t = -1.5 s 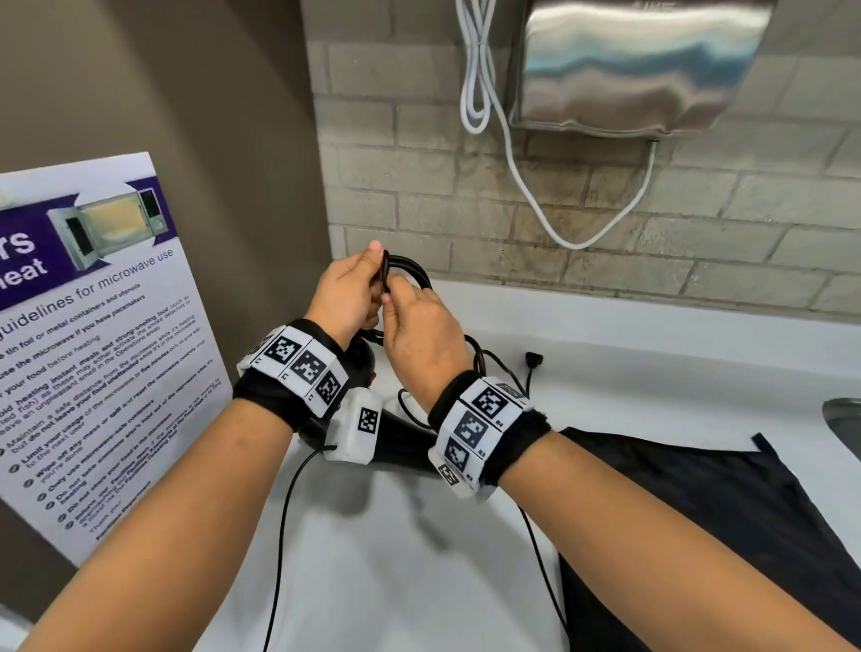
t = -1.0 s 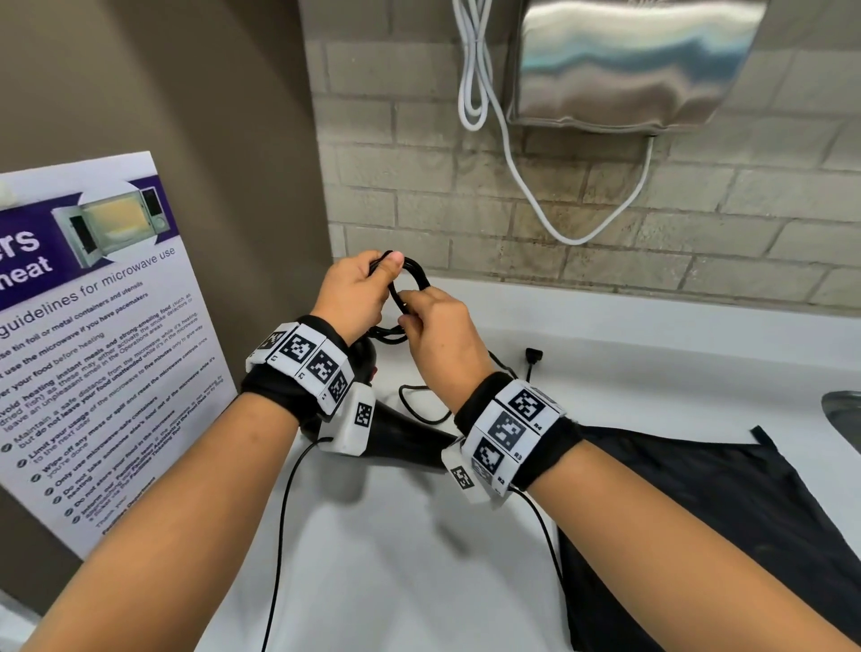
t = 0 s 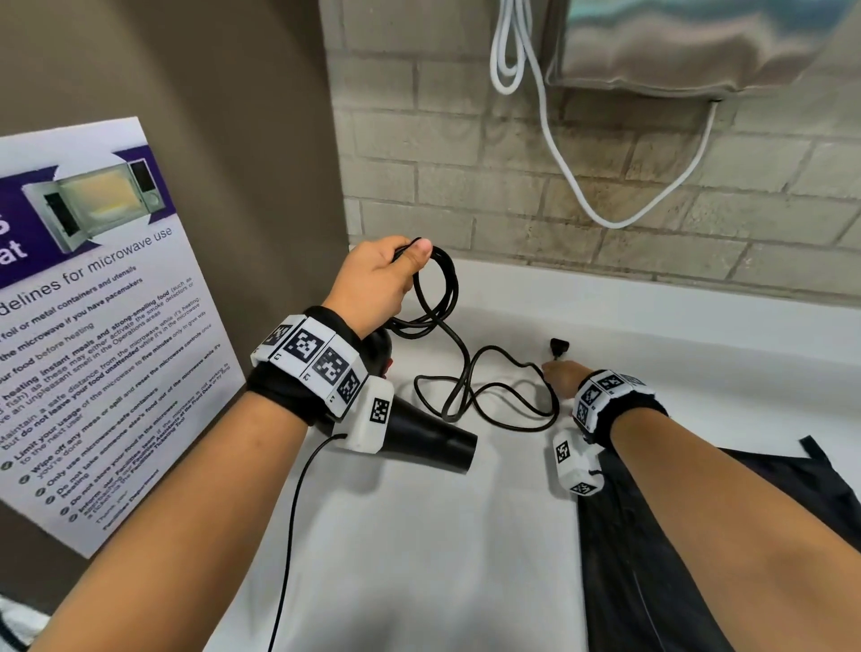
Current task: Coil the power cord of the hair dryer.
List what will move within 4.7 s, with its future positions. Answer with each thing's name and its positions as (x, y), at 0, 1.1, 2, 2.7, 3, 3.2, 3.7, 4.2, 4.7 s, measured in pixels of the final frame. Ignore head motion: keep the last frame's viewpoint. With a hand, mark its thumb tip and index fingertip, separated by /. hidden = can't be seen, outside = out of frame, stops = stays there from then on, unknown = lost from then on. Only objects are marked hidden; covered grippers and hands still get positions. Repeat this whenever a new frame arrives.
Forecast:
left hand: (423, 239)/(412, 272) (427, 230)/(425, 267) (425, 261)/(422, 289) (412, 244)/(414, 279) (404, 240)/(411, 273) (408, 249)/(413, 283) (375, 245)/(390, 279) (387, 231)/(402, 263) (385, 235)/(400, 269)
right hand: (551, 371)/(548, 369) (462, 302)/(488, 338) (519, 255)/(519, 235) (468, 313)/(447, 280) (443, 316)/(420, 310) (473, 246)/(464, 250) (574, 296)/(565, 295) (452, 322)/(423, 291) (436, 324)/(414, 311)

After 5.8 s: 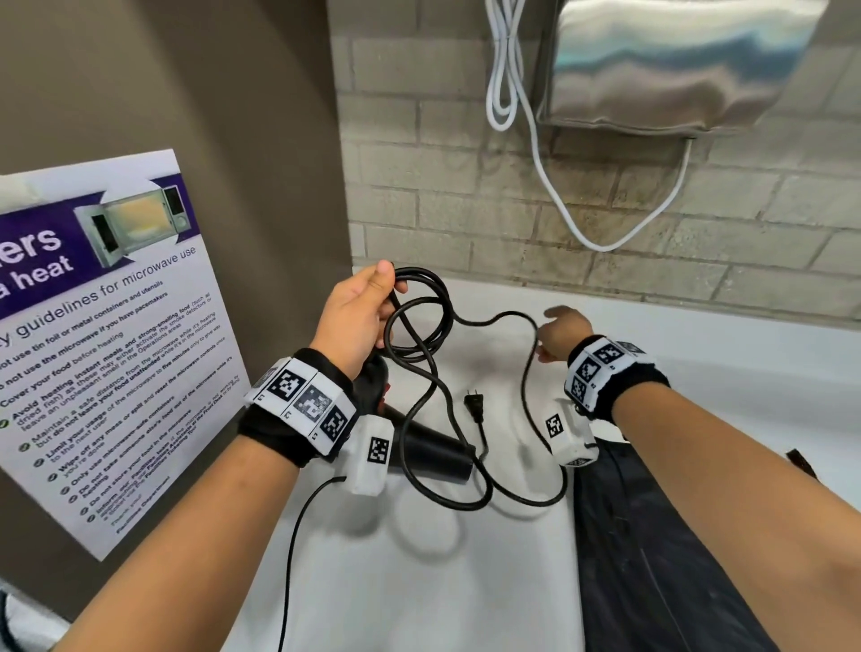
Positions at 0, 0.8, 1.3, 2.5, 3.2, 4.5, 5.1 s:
black power cord with plug: (430, 347) (435, 348) (432, 346) (433, 335) (434, 347) (437, 337) (440, 329)
left hand: (385, 259)/(404, 293) (391, 256)/(407, 296) (397, 250)/(412, 290) (405, 258)/(416, 297) (422, 284)/(417, 318) (421, 278)/(428, 280) (427, 269)/(435, 287)
right hand: (535, 322)/(535, 313) (536, 319)/(527, 324) (443, 344)/(429, 348) (445, 321)/(432, 328) (444, 248)/(442, 256) (438, 246)/(433, 256) (439, 254)/(442, 277)

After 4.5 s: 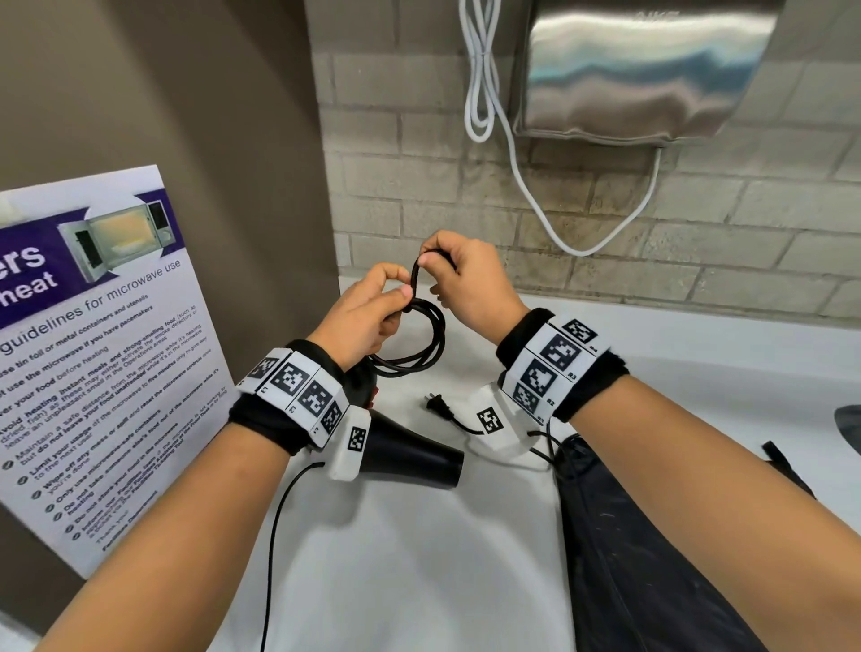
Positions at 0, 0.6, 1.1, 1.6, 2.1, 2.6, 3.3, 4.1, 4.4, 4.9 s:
black hair dryer: (382, 445) (386, 443) (387, 443) (389, 446) (392, 446) (392, 442) (396, 443) (388, 433) stops
black power cord with plug: (422, 343) (425, 335) (414, 332) (409, 345) (425, 336) (420, 344) (426, 329) (413, 314) (421, 321) (414, 318)
left hand: (405, 286)/(411, 288) (411, 277)/(420, 294) (404, 267)/(405, 302) (408, 275)/(403, 310) (401, 268)/(399, 301) (405, 276)/(405, 305) (403, 264)/(406, 295) (393, 261)/(394, 288) (414, 269)/(405, 300) (406, 267)/(408, 299)
right hand: (421, 255)/(417, 264) (422, 262)/(425, 284) (413, 312)/(425, 332) (401, 321)/(403, 326) (457, 335)/(450, 352) (459, 427)/(465, 420) (477, 292)/(469, 316) (454, 315)/(445, 320) (437, 299)/(439, 302) (435, 299)/(434, 279)

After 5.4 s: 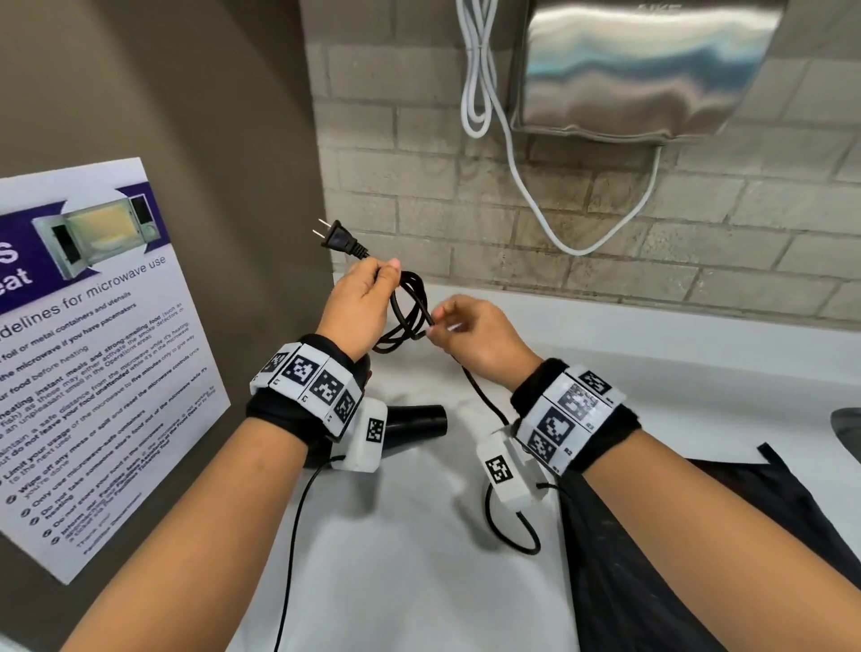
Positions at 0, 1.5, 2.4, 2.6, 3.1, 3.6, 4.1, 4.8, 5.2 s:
black hair dryer: (393, 428) (369, 436) (357, 431) (365, 434) (365, 444) (375, 446) (372, 435) (367, 437) (362, 434)
black power cord with plug: (408, 316) (410, 339) (375, 341) (391, 342) (407, 344) (405, 352) (401, 334) (403, 329) (400, 338)
left hand: (391, 257)/(394, 284) (391, 275)/(390, 304) (336, 267)/(344, 298) (360, 267)/(367, 301) (370, 272)/(379, 307) (369, 282)/(382, 319) (365, 259)/(372, 298) (394, 266)/(396, 303) (389, 274)/(394, 307)
right hand: (423, 328)/(430, 323) (392, 316)/(412, 327) (501, 314)/(497, 303) (426, 327)/(389, 307) (441, 290)/(431, 295) (541, 310)/(533, 311) (413, 332)/(410, 342) (417, 310)/(434, 310) (401, 309)/(386, 314)

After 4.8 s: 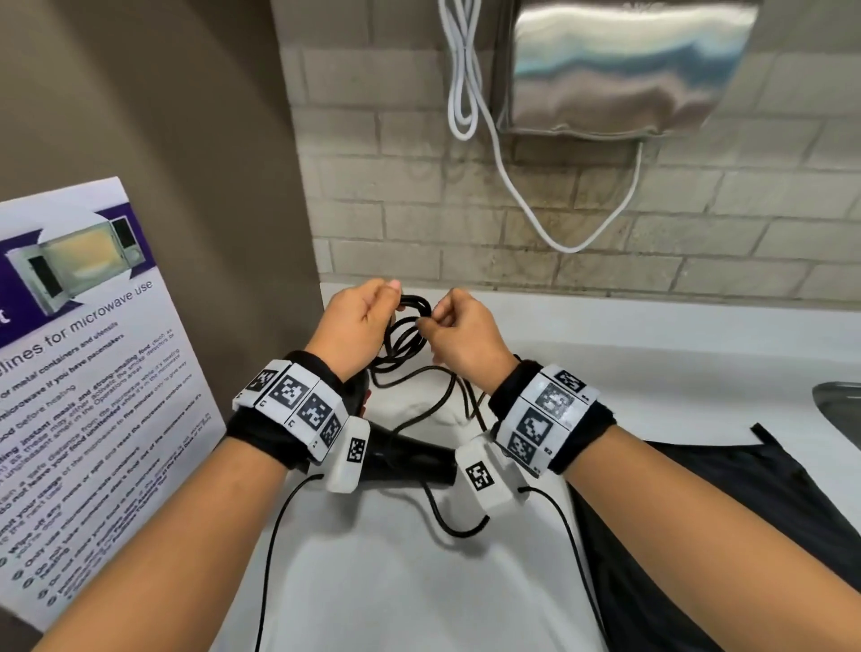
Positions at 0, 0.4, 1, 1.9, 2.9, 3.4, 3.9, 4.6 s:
black hair dryer: (381, 454) (376, 453) (364, 447) (368, 457) (376, 456) (372, 462) (365, 458) (363, 458)
left hand: (395, 276)/(399, 314) (392, 286)/(398, 319) (339, 275)/(359, 302) (363, 275)/(380, 308) (375, 270)/(389, 307) (372, 282)/(378, 317) (369, 273)/(376, 313) (367, 280)/(374, 313)
right hand: (419, 319)/(438, 319) (403, 320)/(388, 325) (527, 323)/(528, 331) (487, 297)/(480, 303) (412, 359)/(398, 354) (471, 291)/(465, 299) (481, 320)/(444, 276) (417, 317)/(427, 330)

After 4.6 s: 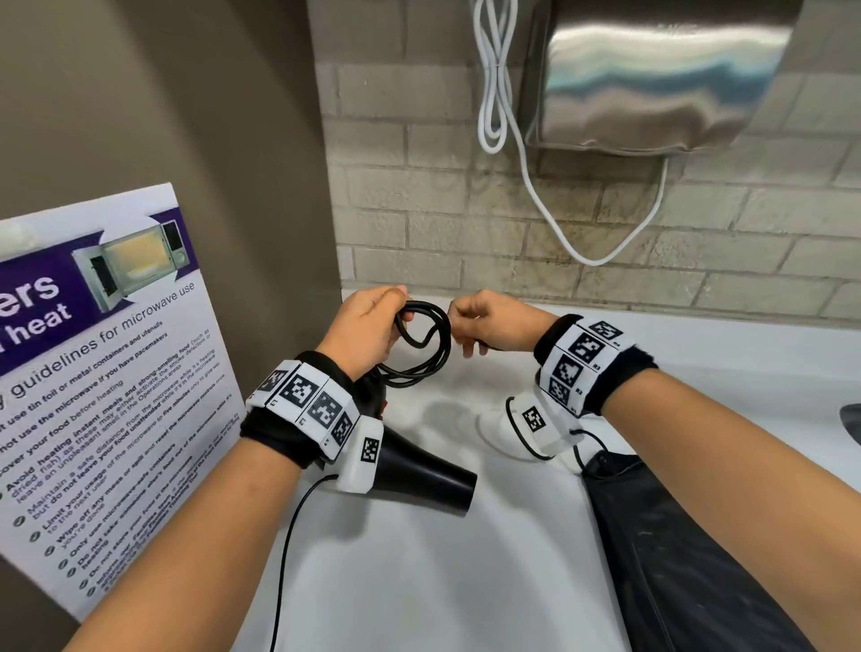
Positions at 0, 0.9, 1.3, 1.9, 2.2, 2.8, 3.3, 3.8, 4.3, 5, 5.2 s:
black hair dryer: (393, 462) (392, 464) (396, 460) (411, 465) stops
black power cord with plug: (426, 345) (441, 342) (433, 333) (425, 337) (425, 344) (439, 360) (440, 362) (453, 363) (450, 362) stops
left hand: (400, 287)/(407, 319) (427, 299)/(438, 308) (409, 282)/(415, 291) (408, 278)/(427, 294) (423, 290)/(429, 304) (424, 289)/(428, 307) (425, 290)/(429, 308) (448, 295)/(473, 287) (449, 300)/(461, 304) (435, 287)/(437, 303) (432, 283)/(436, 304)
right hand: (445, 325)/(455, 338) (430, 239)/(420, 253) (452, 289)/(446, 304) (415, 352)/(437, 373) (414, 362)/(431, 382) (516, 409)/(525, 419) (510, 384)/(507, 386) (492, 321)/(473, 334) (481, 309)/(469, 320) (520, 298)/(542, 341) (512, 333)/(555, 368)

